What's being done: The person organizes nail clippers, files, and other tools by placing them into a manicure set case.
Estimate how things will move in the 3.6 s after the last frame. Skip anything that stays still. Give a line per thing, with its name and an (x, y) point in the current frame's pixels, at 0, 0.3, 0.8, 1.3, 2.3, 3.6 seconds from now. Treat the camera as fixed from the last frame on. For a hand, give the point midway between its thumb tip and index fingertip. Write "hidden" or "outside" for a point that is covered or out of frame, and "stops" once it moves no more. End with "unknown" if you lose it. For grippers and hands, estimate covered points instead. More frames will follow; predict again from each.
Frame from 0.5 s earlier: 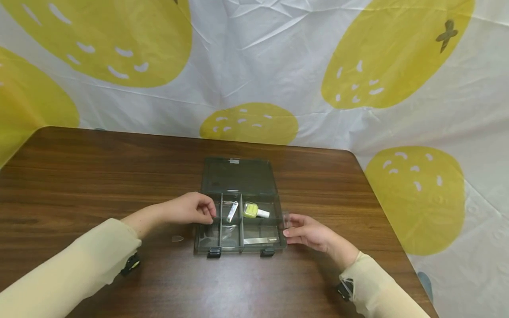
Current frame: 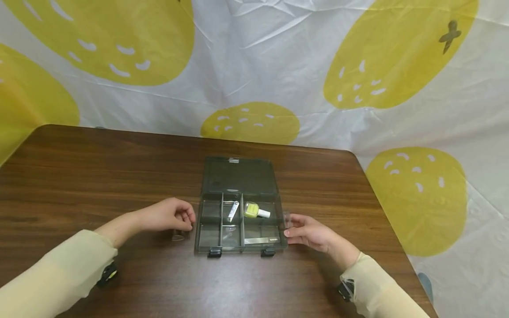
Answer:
small clear artificial nail tip: (178, 238) (178, 238) (177, 236) (178, 237) (186, 229) (219, 230)
left hand: (197, 223) (190, 228) (185, 231) (185, 232) (192, 223) (222, 223)

